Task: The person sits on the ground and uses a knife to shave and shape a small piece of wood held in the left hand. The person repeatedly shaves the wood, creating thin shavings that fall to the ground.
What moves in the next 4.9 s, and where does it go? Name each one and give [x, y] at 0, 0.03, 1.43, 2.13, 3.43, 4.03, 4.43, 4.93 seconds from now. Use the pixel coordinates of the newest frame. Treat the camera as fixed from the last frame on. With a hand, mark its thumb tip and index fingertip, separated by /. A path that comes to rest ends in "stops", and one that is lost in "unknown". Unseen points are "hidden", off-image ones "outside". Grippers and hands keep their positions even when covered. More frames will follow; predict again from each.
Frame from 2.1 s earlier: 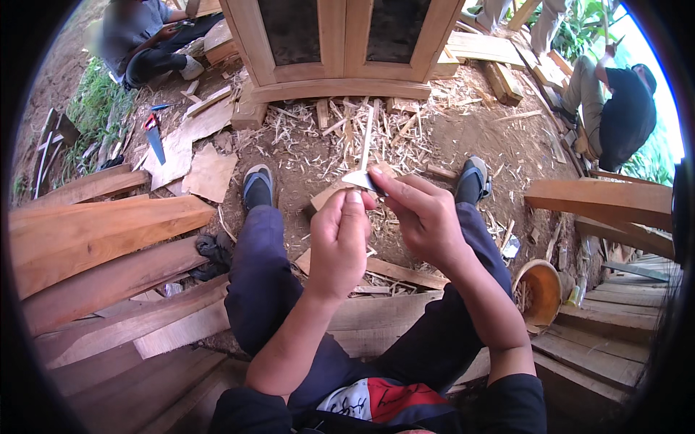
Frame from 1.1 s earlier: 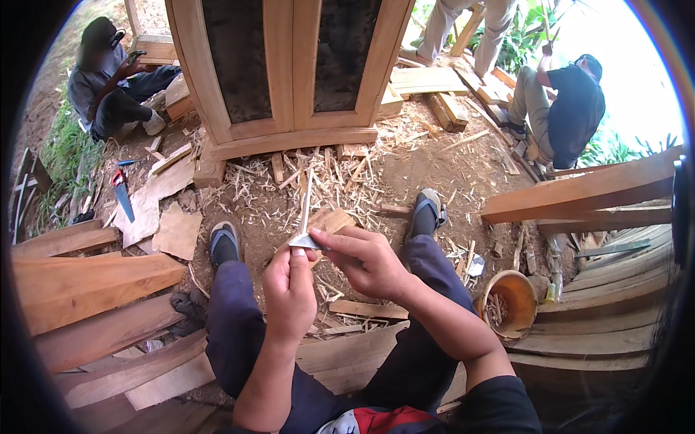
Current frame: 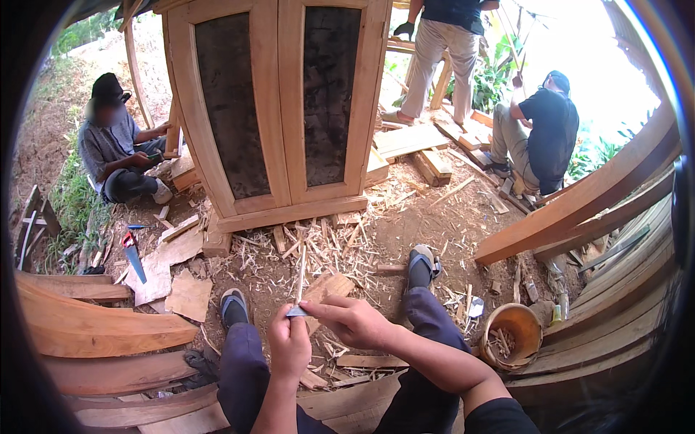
thin wooden stick: [301, 279] [299, 280] [310, 273] [296, 270] [297, 274] [293, 272] stops
carving knife: [300, 311] [298, 313] [308, 296] [305, 295] [306, 294] [299, 296] [303, 289] [298, 294]
left hand: [297, 312]/[304, 320] [296, 312]/[303, 320] [312, 303]/[318, 304] [304, 303]/[311, 301] [292, 302]/[304, 320] [292, 306]/[305, 307] [291, 303]/[305, 301] [292, 302]/[305, 300]
right hand: [323, 324]/[300, 302] [323, 324]/[299, 302] [321, 304]/[316, 289] [311, 311]/[307, 284] [320, 307]/[310, 286] [318, 313]/[303, 293] [323, 305]/[308, 285] [322, 308]/[303, 291]

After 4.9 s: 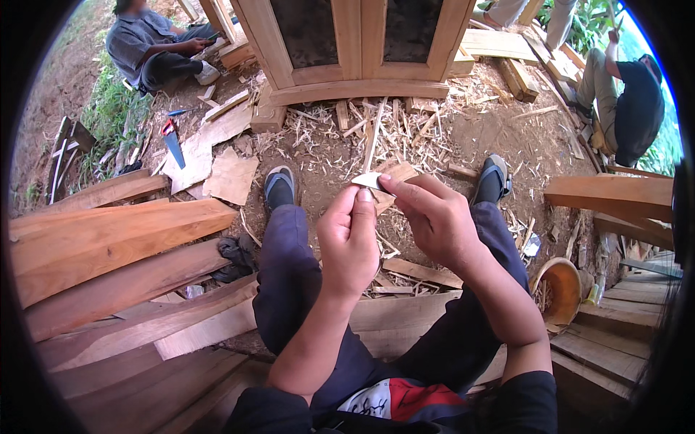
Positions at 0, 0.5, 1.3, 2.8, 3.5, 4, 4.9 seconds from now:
thin wooden stick: [372, 144] [420, 177] [405, 166] [363, 156] [365, 163] [353, 167] [357, 167]
carving knife: [375, 181] [440, 127] [418, 249] [363, 194] [368, 192] [347, 198] [347, 195]
left hand: [366, 192]/[383, 192] [407, 221]/[412, 204] [385, 209]/[395, 202] [354, 198]/[372, 199] [349, 206]/[364, 210] stops
right hand: [402, 205]/[384, 179] [448, 158]/[444, 127] [392, 204]/[380, 189] [388, 220]/[379, 200] [389, 214]/[381, 194] [372, 222]/[361, 201] [371, 216]/[361, 198]

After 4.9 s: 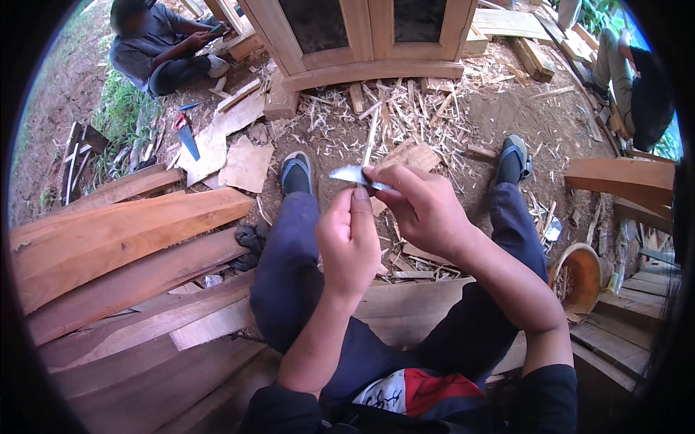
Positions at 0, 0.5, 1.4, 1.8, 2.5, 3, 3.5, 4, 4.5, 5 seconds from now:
thin wooden stick: [369, 145] [371, 145] [384, 146] [383, 143] [393, 169] [375, 152] [379, 158] [390, 174] stops
carving knife: [359, 176] [371, 171] [395, 156] [382, 156] [407, 138] [388, 169] [393, 171] [410, 144] [410, 144] [392, 165]
left hand: [361, 192]/[376, 192] [364, 191]/[378, 196] [372, 196]/[390, 208] [375, 192]/[391, 204] [387, 201]/[402, 215] [366, 196]/[386, 208] [362, 196]/[383, 212] [376, 202]/[394, 217] [374, 204]/[392, 220] [378, 208]/[395, 225]
right hand: [386, 197]/[374, 178] [389, 185]/[390, 173] [410, 174]/[412, 163] [401, 176]/[395, 160] [424, 160]/[421, 150] [408, 187]/[405, 172] [416, 183]/[412, 169] [424, 170]/[420, 152] [426, 168]/[423, 152] [411, 180]/[405, 163]

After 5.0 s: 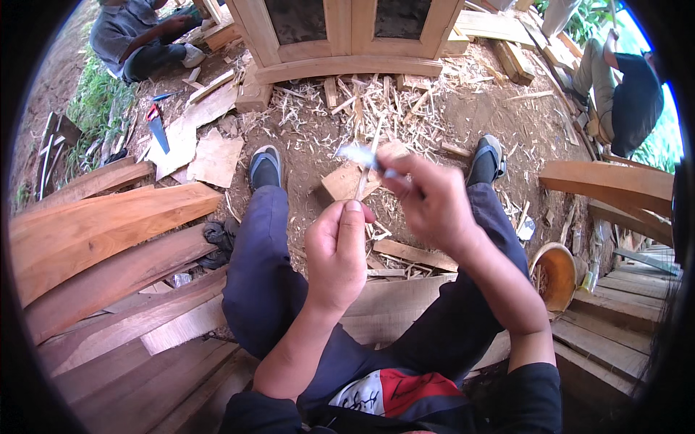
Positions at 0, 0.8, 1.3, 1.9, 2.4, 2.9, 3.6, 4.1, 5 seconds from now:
thin wooden stick: [368, 165] [368, 158] [378, 167] [356, 142] [365, 146] [371, 144] [359, 146] [370, 146] [365, 152]
carving knife: [368, 159] [358, 180] [434, 103] [363, 178] [366, 177] [372, 157] [354, 196] [367, 179] [371, 188]
left hand: [352, 204]/[370, 222] [349, 201]/[366, 215] [355, 213]/[373, 227] [348, 196]/[361, 188] [352, 198]/[370, 198] [360, 198]/[379, 204] [338, 196]/[358, 205] [347, 199]/[367, 209] [363, 199]/[373, 198]
right hand: [388, 175]/[383, 157] [377, 198]/[373, 182] [436, 126]/[435, 116] [386, 197]/[382, 170] [385, 199]/[378, 174] [389, 177]/[384, 155] [376, 215]/[367, 194] [388, 204]/[381, 180] [391, 206]/[383, 184]

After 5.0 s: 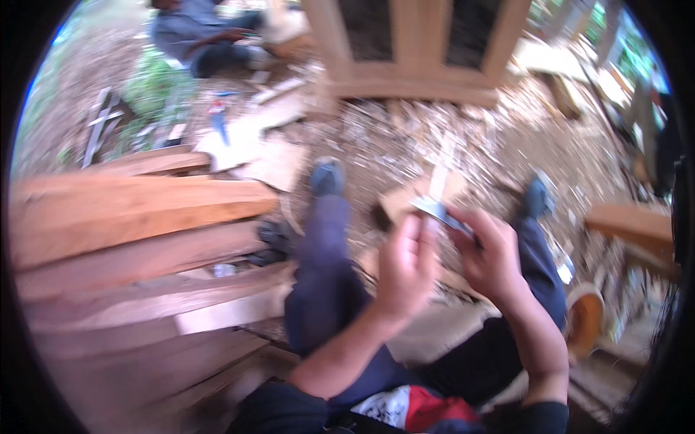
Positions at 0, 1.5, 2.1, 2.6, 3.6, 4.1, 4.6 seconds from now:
thin wooden stick: [439, 179] [428, 160] [428, 172] [438, 171] [436, 173] [437, 178] [434, 181]
carving knife: [439, 213] [427, 208] [459, 176] [447, 190] [423, 210] [427, 204] [425, 198]
left hand: [432, 222]/[439, 222] [412, 213]/[427, 207] [414, 217]/[430, 219] [413, 217]/[428, 231] [417, 222]/[429, 235] [421, 226]/[431, 242] [419, 226]/[429, 241]
right hand: [454, 232]/[451, 210] [440, 229]/[434, 198] [474, 201]/[473, 167] [458, 220]/[453, 183] [448, 229]/[437, 199] [449, 221]/[444, 191] [445, 214]/[443, 185]

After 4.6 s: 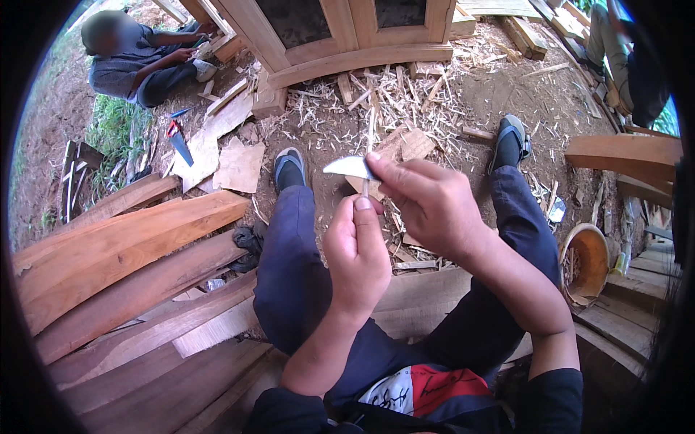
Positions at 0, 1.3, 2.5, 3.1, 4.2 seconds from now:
thin wooden stick: [369, 148] [379, 159] [376, 170] [368, 157] [373, 145]
carving knife: [362, 168] [393, 113] [375, 149] [387, 142] [368, 179]
left hand: [363, 200]/[381, 213] [365, 204]/[383, 220] [356, 195]/[379, 210] stops
right hand: [390, 180]/[378, 149] [409, 144]/[400, 116] [406, 168]/[391, 140] [409, 176]/[392, 150] [410, 180]/[391, 151]

